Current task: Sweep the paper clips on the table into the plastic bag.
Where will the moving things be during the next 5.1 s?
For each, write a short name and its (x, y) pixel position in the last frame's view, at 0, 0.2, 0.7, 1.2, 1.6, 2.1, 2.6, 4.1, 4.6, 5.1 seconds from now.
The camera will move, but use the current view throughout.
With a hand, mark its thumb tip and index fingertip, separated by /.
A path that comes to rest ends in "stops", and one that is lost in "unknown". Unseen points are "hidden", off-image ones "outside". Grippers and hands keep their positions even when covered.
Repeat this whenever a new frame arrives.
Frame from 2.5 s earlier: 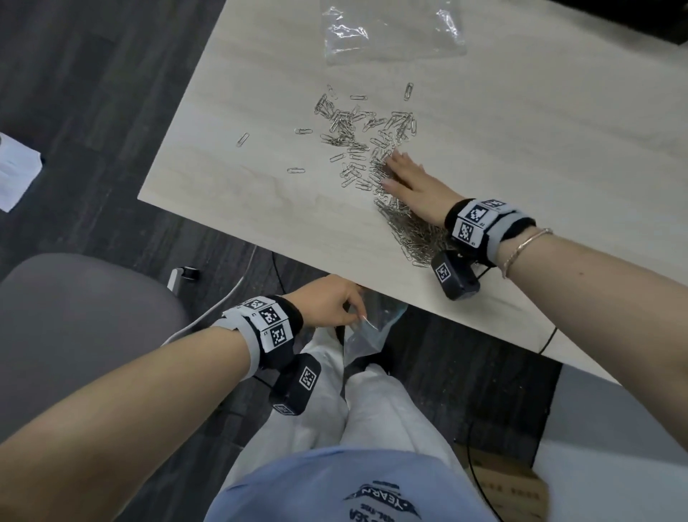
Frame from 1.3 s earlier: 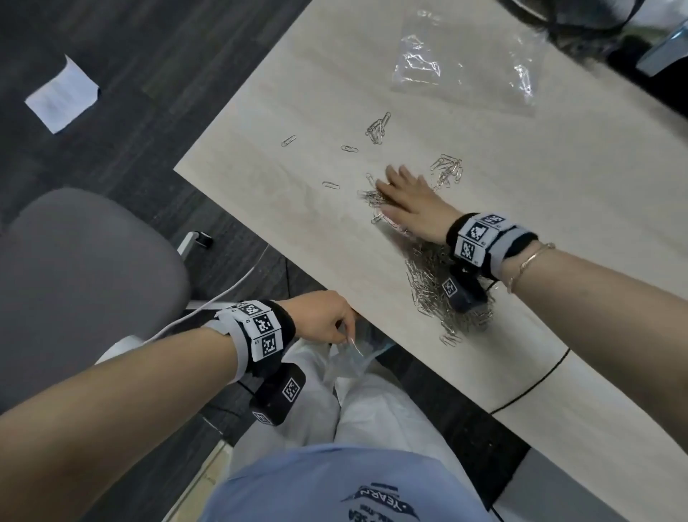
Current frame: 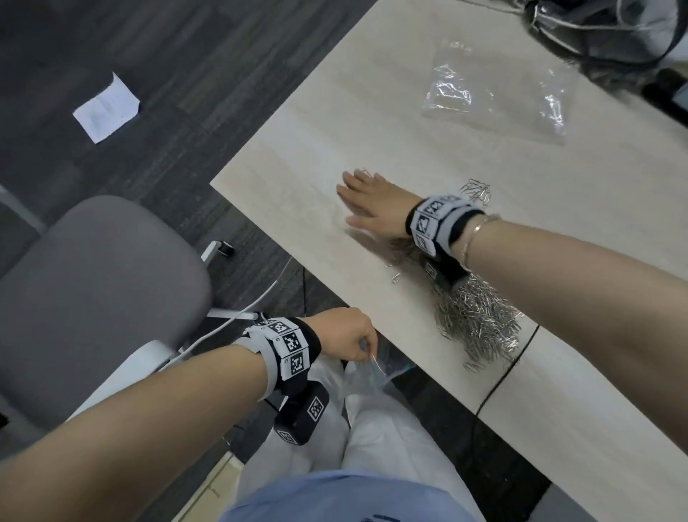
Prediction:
small clear plastic bag: (376, 369) (377, 371) (376, 372) (374, 371) (376, 370) (371, 371) (377, 369) (369, 367) (385, 385) (408, 411)
pile of metal paper clips: (462, 296) (459, 296) (451, 277) (442, 293) (454, 301) (451, 274) (449, 306) (441, 297) (459, 304) (463, 312)
left hand: (363, 353)/(371, 359) (366, 354)/(370, 360) (365, 354)/(369, 361) (365, 354)/(368, 360) (368, 353)/(372, 358) (364, 355)/(368, 361) (367, 354)/(370, 360) (360, 354)/(363, 358) (378, 381)/(379, 381) (402, 402)/(408, 401)
right hand: (347, 218)/(342, 184) (378, 260)/(370, 222) (457, 196)/(473, 167) (403, 263)/(404, 230) (355, 198)/(360, 169) (377, 289)/(370, 252) (422, 268)/(420, 234) (433, 267)/(449, 244) (550, 374)/(569, 349) (449, 395)/(478, 363)

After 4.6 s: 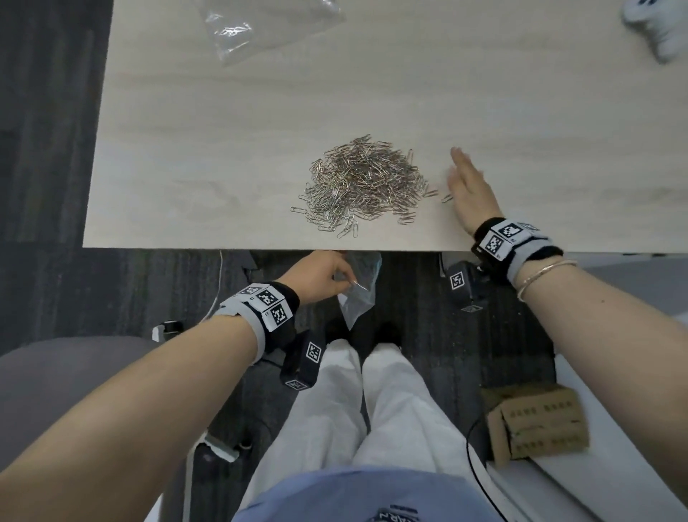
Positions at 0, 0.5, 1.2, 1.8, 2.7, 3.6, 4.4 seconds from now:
small clear plastic bag: (359, 285) (390, 290) (391, 288) (390, 289) (388, 291) (384, 289) (383, 294)
left hand: (351, 287)/(353, 288) (380, 288)/(385, 285) (382, 281)/(386, 278) (383, 281)/(385, 279) (380, 279)/(381, 276) (374, 277)/(376, 275) (373, 278)/(376, 275)
right hand: (451, 175)/(452, 151) (405, 251)/(406, 212) (417, 221)/(411, 189) (414, 249)/(409, 209) (402, 240)/(382, 201) (412, 250)/(400, 209) (401, 286)/(386, 241)

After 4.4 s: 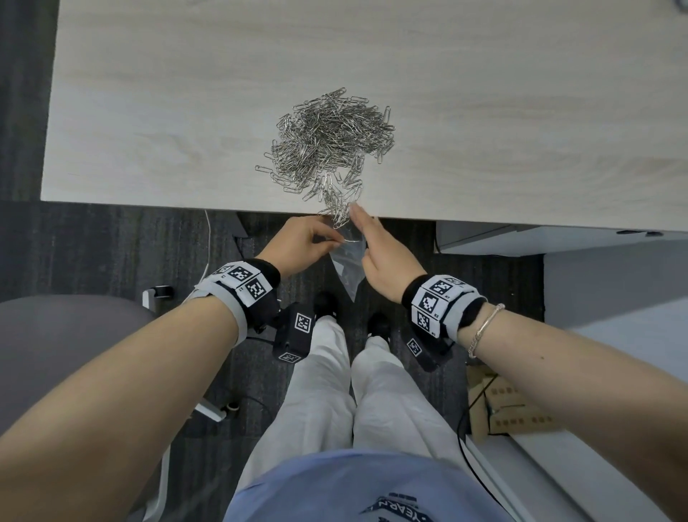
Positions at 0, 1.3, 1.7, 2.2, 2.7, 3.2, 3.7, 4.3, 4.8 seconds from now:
right hand: (368, 254)/(353, 205) (377, 209)/(357, 160) (373, 244)/(347, 195) (371, 222)/(352, 171) (382, 182)/(368, 131) (382, 186)/(374, 134) (393, 205)/(386, 156) (387, 216)/(376, 165) (380, 244)/(353, 200)

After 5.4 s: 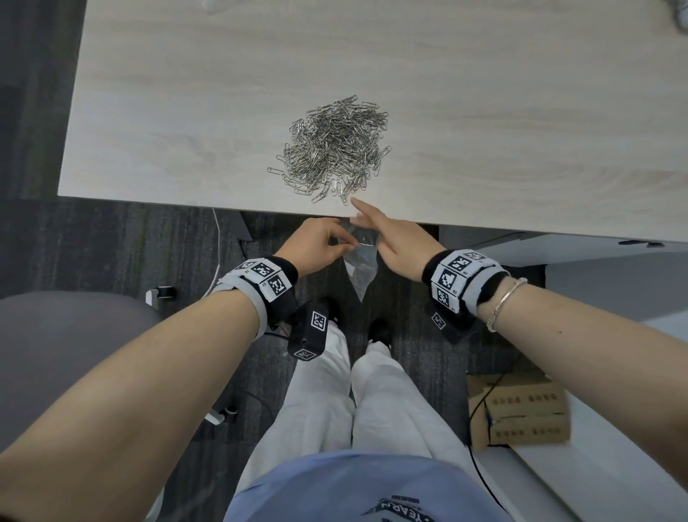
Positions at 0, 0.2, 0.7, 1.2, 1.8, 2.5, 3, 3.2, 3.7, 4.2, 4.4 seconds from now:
small clear plastic bag: (361, 262) (362, 259) (360, 258) (359, 258) (357, 267) (356, 262) (360, 257) (358, 257) (357, 258) (346, 257) (349, 257)
left hand: (354, 247)/(357, 245) (353, 247)/(356, 246) (351, 246)/(354, 245) (351, 245)/(354, 242) (349, 247)/(354, 244) (349, 245)/(352, 244) (350, 245)/(354, 244) (350, 245)/(353, 244) (348, 246)/(351, 246) (341, 246)/(343, 244) (340, 245)/(341, 242)
right hand: (385, 240)/(356, 198) (387, 223)/(364, 191) (391, 197)/(367, 160) (383, 207)/(365, 169) (378, 254)/(347, 220) (375, 220)/(342, 191) (392, 225)/(356, 203) (386, 208)/(364, 176) (382, 227)/(350, 200) (358, 217)/(337, 184) (371, 229)/(341, 199)

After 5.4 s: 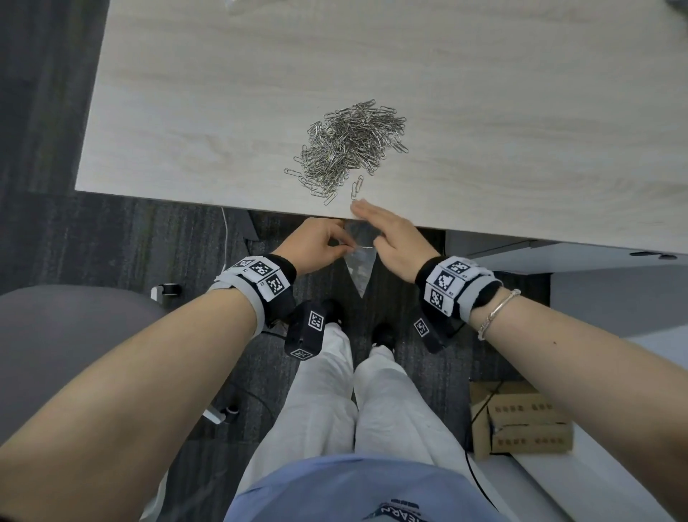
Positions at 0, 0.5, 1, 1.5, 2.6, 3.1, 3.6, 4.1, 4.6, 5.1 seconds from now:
small clear plastic bag: (360, 258) (361, 258) (357, 254) (353, 252) (365, 253) (365, 264) (370, 254) (378, 255) stops
left hand: (351, 250)/(355, 248) (351, 249)/(356, 248) (344, 249)/(349, 249) (342, 249)/(346, 249) (355, 249)/(356, 247) (353, 250)/(355, 249) (360, 253)/(362, 251) (371, 254)/(371, 252) stops
right hand: (383, 238)/(355, 205) (383, 228)/(354, 203) (399, 190)/(382, 164) (384, 151)/(388, 124) (385, 188)/(389, 157) (352, 229)/(341, 205) (380, 210)/(370, 187) (409, 233)/(399, 185) (410, 253)/(383, 215) (412, 203)/(396, 163)

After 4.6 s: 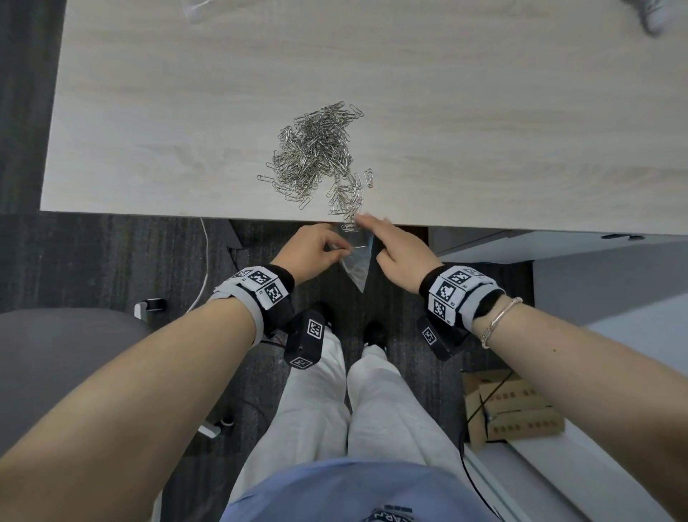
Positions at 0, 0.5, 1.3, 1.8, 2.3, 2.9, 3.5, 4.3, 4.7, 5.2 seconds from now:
small clear plastic bag: (358, 257) (355, 256) (353, 260) (349, 261) (352, 256) (349, 262) (344, 256) (350, 254) (351, 255) (340, 257)
left hand: (349, 252)/(350, 250) (345, 252)/(346, 250) (346, 253)/(346, 251) (339, 253)/(340, 252) (340, 252)/(341, 250) (339, 253)/(341, 252) (335, 252)/(337, 252) (339, 250)/(342, 251) (340, 250)/(343, 250) (329, 250)/(331, 249)
right hand: (387, 252)/(358, 215) (386, 202)/(368, 163) (369, 254)/(345, 212) (357, 216)/(324, 184) (374, 229)/(345, 190) (363, 253)/(333, 216) (352, 126)/(340, 97) (352, 188)/(353, 161) (366, 212)/(367, 177) (341, 211)/(333, 181)

